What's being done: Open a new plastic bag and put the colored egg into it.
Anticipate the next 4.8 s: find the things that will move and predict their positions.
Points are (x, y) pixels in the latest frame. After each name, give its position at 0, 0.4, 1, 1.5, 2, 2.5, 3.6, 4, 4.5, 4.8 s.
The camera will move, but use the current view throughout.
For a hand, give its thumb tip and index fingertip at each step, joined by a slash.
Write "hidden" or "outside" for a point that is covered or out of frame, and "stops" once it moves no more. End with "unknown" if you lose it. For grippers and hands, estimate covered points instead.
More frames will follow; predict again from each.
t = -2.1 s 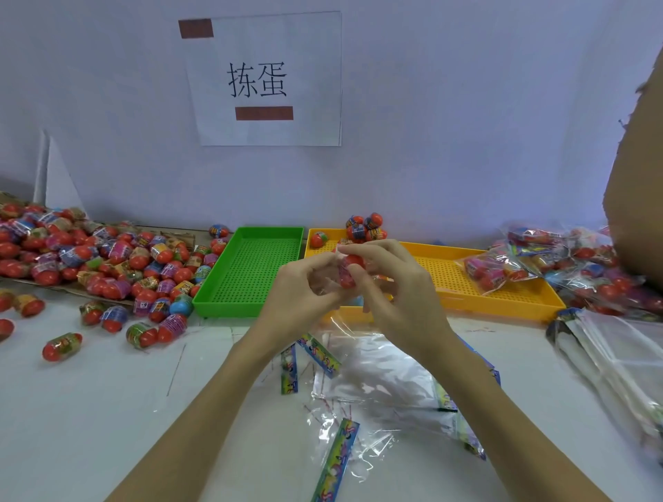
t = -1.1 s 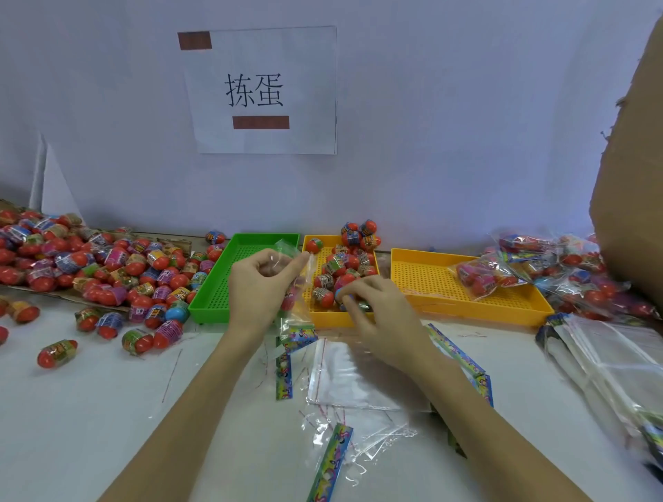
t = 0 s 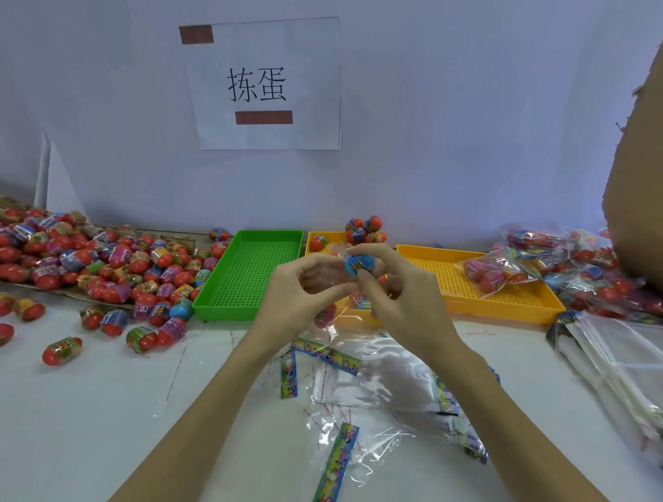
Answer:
clear plastic bag with colorful header: (334, 323) (336, 323) (329, 311) (360, 319) (353, 312) (342, 319) (363, 283) (363, 283) (364, 276) (368, 276)
red egg with pink wrapper: (325, 315) (327, 318) (323, 323) (360, 331) (350, 318) (341, 331) (353, 288) (350, 283) (352, 279) (356, 274)
blue egg with blue wrapper: (359, 265) (365, 275) (357, 280) (372, 265) (361, 276) (351, 312) (386, 275) (375, 287) (378, 282) (375, 280)
left hand: (356, 291)/(349, 266) (343, 278)/(351, 268) (328, 258)/(348, 258) (357, 289)/(353, 250) (358, 285)/(364, 272) (355, 289)/(356, 277) (361, 306)/(361, 275) (365, 290)/(366, 268) (365, 287)/(348, 277) (354, 282)/(361, 255)
right hand: (363, 273)/(351, 252) (366, 269)/(364, 252) (356, 278)/(347, 265) (376, 261)/(374, 251) (368, 267)/(363, 261) (350, 279)/(356, 287) (370, 269)/(365, 276) (376, 264)/(362, 271) (380, 257)/(382, 269) (380, 256)/(376, 266)

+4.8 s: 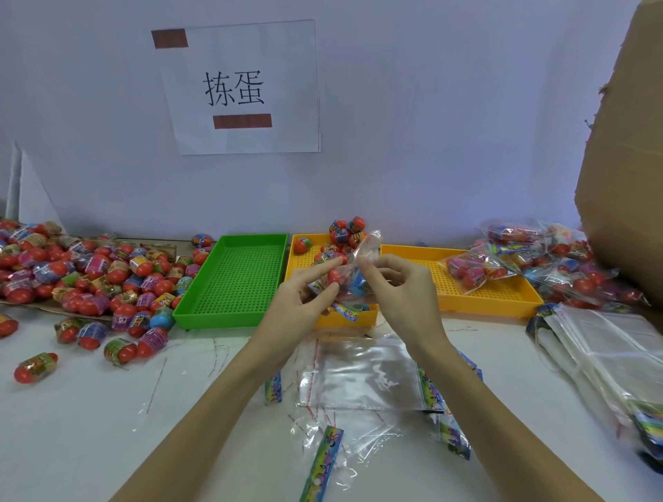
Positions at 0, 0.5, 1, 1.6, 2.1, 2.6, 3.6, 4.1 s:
clear plastic bag with colorful header: (350, 277) (339, 282) (339, 282) (307, 287) (315, 291) (334, 311) stops
red egg with pink wrapper: (338, 276) (332, 281) (332, 278) (296, 304) (303, 306) (324, 324) stops
blue egg with blue wrapper: (357, 282) (356, 281) (352, 285) (317, 298) (324, 302) (346, 324) stops
blue egg with green wrapper: hidden hidden hidden hidden (362, 298) (344, 257) (347, 258) (337, 276)
left hand: (336, 284)/(343, 256) (321, 275)/(318, 279) (342, 288)/(329, 266) (314, 262)/(310, 272) (311, 260)/(323, 277) (341, 280)/(347, 284) (316, 261)/(347, 274) (319, 264)/(348, 275)
right hand: (361, 257)/(358, 267) (352, 266)/(352, 266) (359, 270)/(351, 270) (343, 293)/(345, 298) (348, 291)/(348, 280) (343, 264)/(343, 244) (351, 264)/(350, 240) (340, 281)/(329, 258)

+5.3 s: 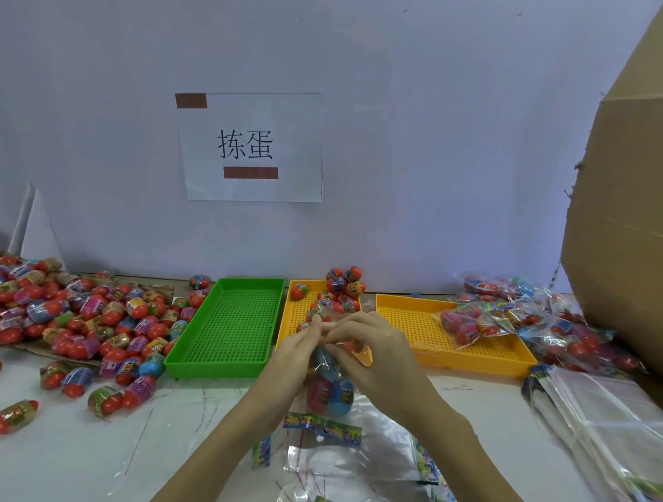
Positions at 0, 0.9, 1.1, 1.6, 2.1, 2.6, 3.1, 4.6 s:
clear plastic bag with colorful header: (328, 385) (293, 339) (306, 349) (316, 362) (321, 360) (319, 367) (319, 369) (338, 385)
red egg with pink wrapper: (318, 393) (288, 364) (297, 373) hidden hidden hidden (306, 388) (329, 396)
blue egg with blue wrapper: (341, 396) (308, 352) (318, 362) (326, 379) (327, 380) (329, 382) (328, 381) (351, 399)
blue egg with green wrapper: (326, 364) (282, 328) (294, 336) (310, 347) (314, 349) (313, 356) (311, 351) (336, 368)
red egg with printed wrapper: hidden (341, 340) (361, 314) (334, 324) (336, 323) (337, 329) (337, 331) (354, 364)
left hand: (322, 313)/(351, 323) (311, 325)/(298, 295) (322, 336)/(309, 300) (339, 349)/(332, 306) (341, 354)/(336, 305) (344, 355)/(337, 309) (341, 347)/(339, 316) (335, 326)/(353, 329)
right hand: (330, 345)/(323, 339) (329, 345)/(323, 331) (353, 318)/(351, 302) (339, 331)/(323, 303) (341, 331)/(333, 311) (342, 337)/(332, 314) (338, 336)/(339, 320) (336, 329)/(334, 316)

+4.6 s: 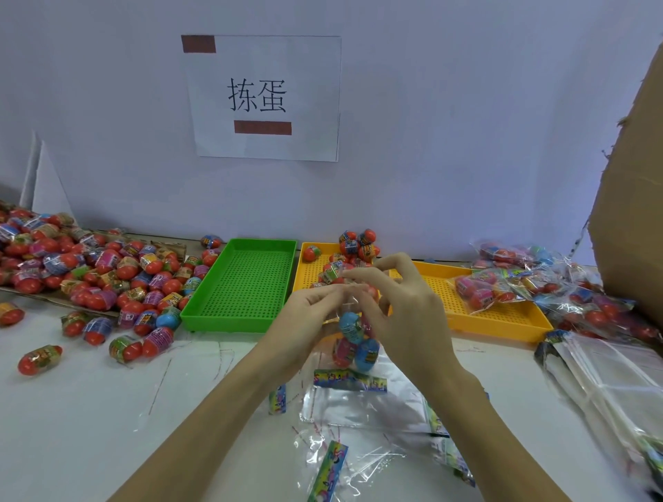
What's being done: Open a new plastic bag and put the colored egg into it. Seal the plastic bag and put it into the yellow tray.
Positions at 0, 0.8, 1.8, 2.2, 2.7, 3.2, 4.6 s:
clear plastic bag with colorful header: (353, 342) (353, 357) (338, 334) (337, 336) (336, 337) (336, 338) (364, 324)
red egg with pink wrapper: (344, 352) (339, 369) (326, 347) (325, 349) (323, 350) (323, 350) (355, 341)
blue egg with blue wrapper: (366, 355) (362, 374) (346, 350) (345, 352) (343, 354) (343, 354) (377, 340)
blue egg with green wrapper: (351, 326) (350, 341) (331, 321) (330, 323) (329, 325) (329, 325) (352, 316)
red egg with printed wrapper: (369, 323) (372, 337) (352, 317) (351, 320) (351, 321) (351, 322) (373, 306)
left hand: (351, 286)/(369, 289) (351, 295)/(370, 298) (321, 277)/(343, 285) (321, 278)/(344, 286) (323, 279)/(345, 288) (323, 278)/(347, 289) (337, 293)/(339, 290)
right hand: (353, 287)/(350, 275) (360, 289)/(358, 282) (437, 280)/(434, 276) (456, 275)/(442, 264) (448, 278)/(434, 276) (426, 276)/(413, 270) (393, 287)/(387, 285)

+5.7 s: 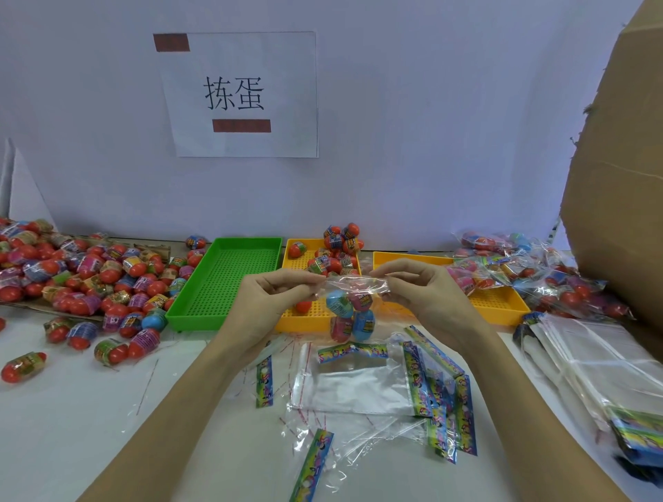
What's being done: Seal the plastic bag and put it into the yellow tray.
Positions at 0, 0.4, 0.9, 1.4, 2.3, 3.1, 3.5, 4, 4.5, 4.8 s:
clear plastic bag with colorful header: (350, 316) (347, 314) (345, 315) (342, 306) (319, 292) (321, 291) (322, 284) (356, 299) (342, 291) (332, 281)
red egg with pink wrapper: (341, 327) (337, 325) (334, 325) (330, 318) (302, 301) (313, 306) (320, 297) (334, 293) (314, 285) (307, 279)
blue egg with blue wrapper: (363, 325) (359, 324) (356, 323) (353, 316) (327, 300) (335, 299) (338, 285) (362, 287) (345, 279) (335, 267)
blue egg with green wrapper: (340, 303) (336, 301) (334, 300) (329, 293) (303, 276) (310, 282) (315, 272) (348, 316) (325, 307) (319, 295)
red egg with printed wrapper: (359, 299) (356, 297) (353, 295) (350, 286) (327, 269) (329, 273) (330, 259) (372, 309) (352, 303) (347, 288)
left hand: (313, 290)/(320, 280) (309, 292)/(320, 284) (319, 293)/(321, 282) (317, 283)/(311, 261) (289, 267)/(292, 269) (289, 262)/(289, 268) (287, 260)/(292, 260) (324, 280)/(326, 283) (300, 269)/(303, 271) (291, 259)/(298, 260)
right hand: (382, 279)/(371, 275) (383, 285)/(374, 285) (371, 284)/(366, 282) (368, 279)/(363, 268) (373, 268)/(366, 274) (367, 266)/(350, 278) (352, 290)/(347, 292) (372, 267)/(370, 277) (377, 258)/(363, 273) (362, 285)/(354, 284)

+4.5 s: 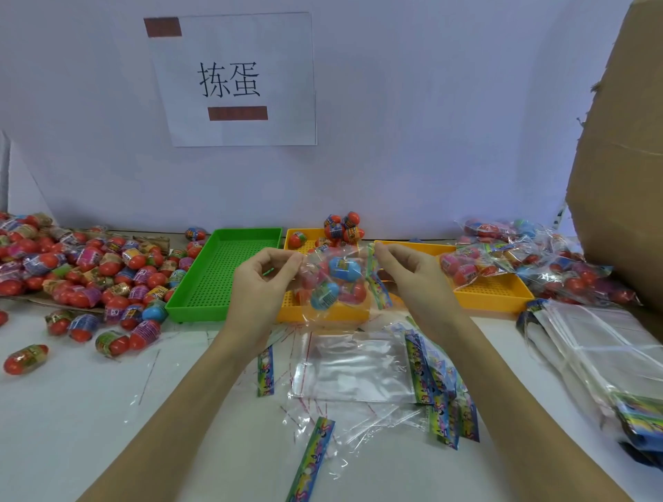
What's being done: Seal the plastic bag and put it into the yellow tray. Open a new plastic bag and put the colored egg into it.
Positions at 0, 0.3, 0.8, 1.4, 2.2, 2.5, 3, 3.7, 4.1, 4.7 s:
clear plastic bag with colorful header: (341, 279) (331, 270) (344, 253) (331, 251) (354, 256) (432, 227) (425, 239) (414, 260) stops
red egg with pink wrapper: (313, 274) (306, 268) (321, 257) (309, 274) hidden hidden hidden hidden hidden hidden
blue egg with blue wrapper: (345, 268) (334, 256) (348, 246) (319, 244) hidden hidden hidden hidden hidden hidden
blue egg with green wrapper: (324, 296) (319, 285) (336, 275) (330, 277) hidden hidden hidden hidden hidden hidden
red egg with printed wrapper: (352, 292) (347, 277) (360, 265) (345, 254) (341, 253) hidden hidden hidden hidden hidden
clear plastic bag with colorful header: (362, 367) (362, 367) (362, 367) (362, 367) (362, 367) (362, 367) (361, 355) (357, 325) (363, 262) (335, 281)
left hand: (299, 258)/(302, 260) (289, 249)/(297, 249) (335, 302)/(320, 243) (298, 254)/(305, 265) (353, 295)/(349, 286) (360, 308)/(357, 301) (367, 354)/(366, 343) (355, 312)/(353, 315) (322, 256)/(332, 272) (324, 272)/(324, 276)
right hand: (376, 246)/(363, 262) (362, 273)/(354, 273) (384, 254)/(376, 257) (352, 255)/(344, 269) (352, 257)/(337, 261) (439, 227)/(416, 230) (397, 256)/(385, 258) (360, 274)/(345, 276) (392, 257)/(388, 252) (324, 283)/(330, 269)

